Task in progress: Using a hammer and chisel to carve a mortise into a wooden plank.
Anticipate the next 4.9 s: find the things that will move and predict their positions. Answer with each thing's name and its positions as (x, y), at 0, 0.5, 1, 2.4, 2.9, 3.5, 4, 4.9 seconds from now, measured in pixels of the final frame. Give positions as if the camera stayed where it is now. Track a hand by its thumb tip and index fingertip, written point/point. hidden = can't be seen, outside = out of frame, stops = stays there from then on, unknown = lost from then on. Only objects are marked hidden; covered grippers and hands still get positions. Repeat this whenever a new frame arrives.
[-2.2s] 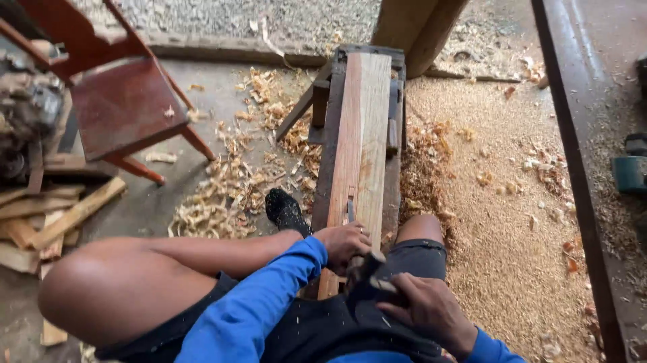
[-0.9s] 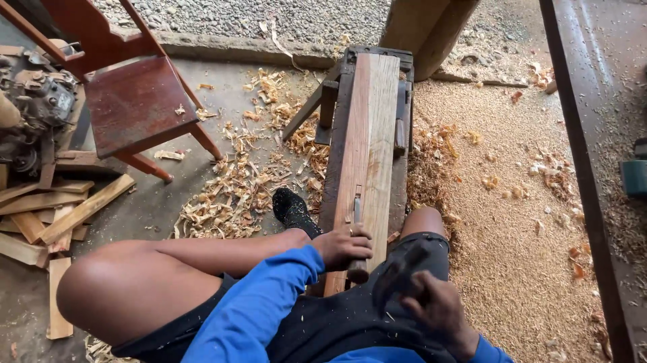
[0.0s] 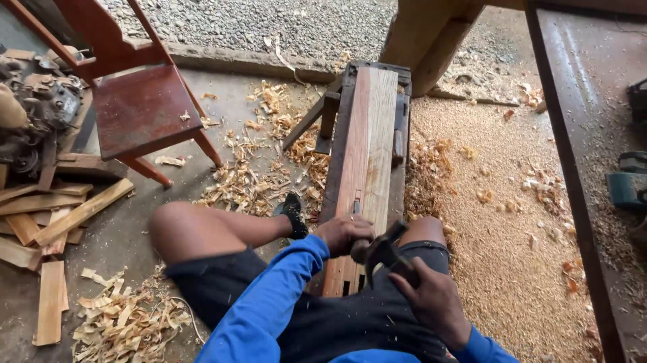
claw hammer with black handle: (398, 265) (445, 303) (427, 291) (386, 283) (426, 298) (408, 311) (380, 308) (434, 281)
wooden-handled chisel: (358, 232) (364, 231) (360, 251) (361, 238) (365, 248) (354, 257) (360, 245) (360, 238)
left hand: (360, 244)/(373, 237) (374, 235)/(379, 229) (362, 272)/(374, 266) (369, 258)/(376, 254) (380, 271)/(378, 266) (363, 283)/(366, 280) (367, 267)/(373, 260) (381, 253)/(372, 246)
right hand: (393, 277)/(410, 270) (440, 311)/(429, 323) (420, 298)/(414, 305) (385, 295)/(399, 283) (415, 303)/(426, 306) (402, 324)/(414, 307) (382, 326)/(394, 303) (423, 277)/(437, 276)

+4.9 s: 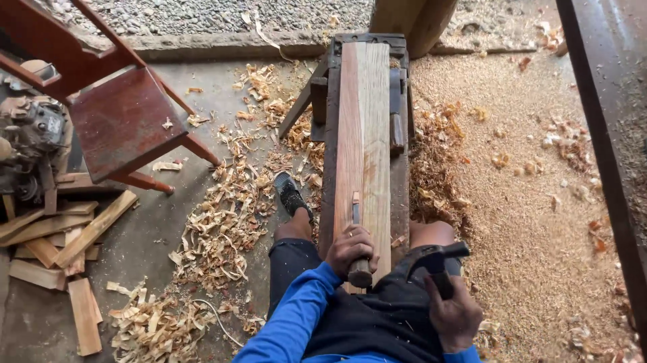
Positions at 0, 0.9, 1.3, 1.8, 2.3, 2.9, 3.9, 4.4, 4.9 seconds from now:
claw hammer with black handle: (441, 280) (430, 264) (440, 240) (473, 150) (396, 63) (391, 58) (374, 114) (450, 280) (446, 269)
wooden-handled chisel: (358, 245) (358, 168) (362, 161) (363, 153) (352, 143) (354, 129) (354, 138) (326, 172) (357, 165)
left hand: (381, 258)/(371, 253) (381, 155)/(371, 155) (381, 148)/(374, 142) (381, 143)/(375, 135) (365, 133)/(360, 124) (365, 120)/(358, 115) (367, 135)/(357, 133) (336, 164)/(334, 158) (384, 154)/(366, 147)
right hand: (429, 278)/(444, 274) (420, 265)/(435, 274) (427, 243)/(436, 239) (471, 162)/(466, 157) (391, 81)/(407, 91) (392, 78)/(398, 81) (373, 122)/(386, 131) (449, 267)/(439, 280) (449, 257)/(438, 269)

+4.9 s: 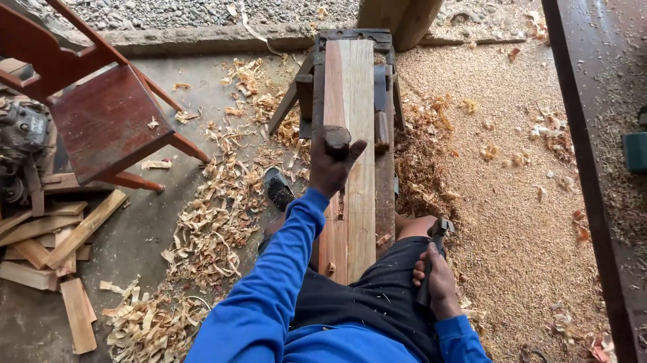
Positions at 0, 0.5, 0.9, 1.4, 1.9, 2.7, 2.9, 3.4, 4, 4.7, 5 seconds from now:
claw hammer with black handle: (432, 257) (433, 257) (432, 255) (430, 255) (430, 253) (428, 252) (427, 253) (454, 179) (396, 119) (428, 232) (446, 269)
wooden-handled chisel: (338, 158) (337, 163) (346, 163) (352, 167) (353, 165) (355, 168) (357, 160) (347, 161) (350, 151) (354, 197) (369, 164)
left hand: (364, 147)/(347, 140) (352, 151)/(347, 143) (370, 158)/(361, 157) (377, 173)/(369, 165) (377, 169)/(372, 163) (379, 175)/(369, 170) (382, 165)/(374, 161) (367, 154)/(362, 155) (371, 149)/(367, 143) (376, 189)/(366, 183) (395, 157)/(389, 154)
right hand: (434, 245)/(424, 257) (436, 243)/(425, 256) (435, 242)/(425, 256) (435, 242)/(423, 255) (433, 241)/(422, 256) (431, 239)/(421, 254) (430, 239)/(420, 255) (453, 189)/(443, 188) (396, 146)/(407, 148) (416, 234)/(417, 242) (450, 259)/(438, 267)

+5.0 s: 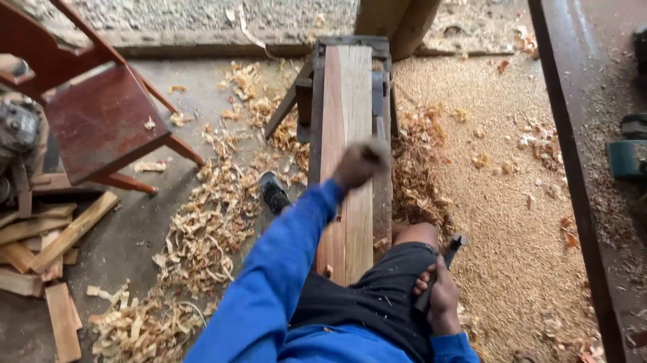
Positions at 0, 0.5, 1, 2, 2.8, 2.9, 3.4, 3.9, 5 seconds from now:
claw hammer with black handle: (439, 271) (428, 265) (430, 262) (429, 262) (430, 262) (432, 261) (419, 320) (392, 280) (435, 251)
wooden-handled chisel: (364, 164) (315, 206) (310, 210) (314, 196) (352, 256) (351, 256) (355, 243) (354, 241) (299, 180)
left hand: (389, 158)/(384, 155) (342, 211)/(345, 199) (332, 213)/(338, 192) (335, 204)/(334, 192) (376, 288)/(370, 276) (375, 289)/(368, 278) (376, 262)/(376, 254) (367, 245)/(367, 242) (310, 178)/(299, 157)
right hand: (442, 261)/(431, 269) (429, 255)/(421, 267) (430, 253)/(422, 265) (429, 251)/(421, 264) (429, 253)/(421, 266) (430, 253)/(424, 265) (398, 311)/(412, 305) (396, 295)/(404, 273) (422, 258)/(429, 265)

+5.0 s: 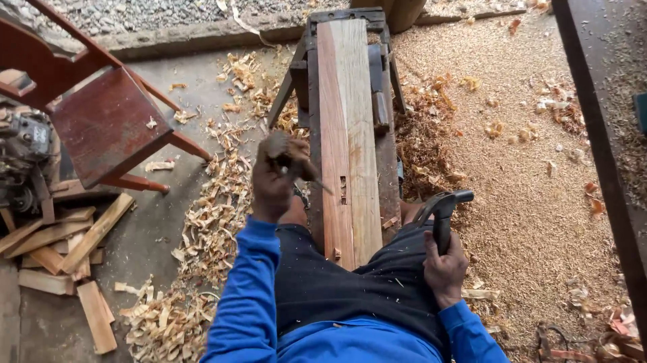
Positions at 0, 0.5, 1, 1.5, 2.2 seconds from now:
claw hammer with black handle: (442, 227) (438, 225) (432, 223) (431, 223) (584, 119)
wooden-handled chisel: (293, 163) (328, 170) (346, 176) (349, 188) (351, 171)
left hand: (303, 160)/(291, 140) (352, 160)/(342, 161) (374, 167)/(363, 161) (378, 180)/(367, 180) (375, 163)/(364, 168)
right hand: (428, 234)/(436, 241) (422, 234)/(433, 241) (418, 234)/(431, 236) (418, 232)/(430, 233) (535, 162)/(516, 145)

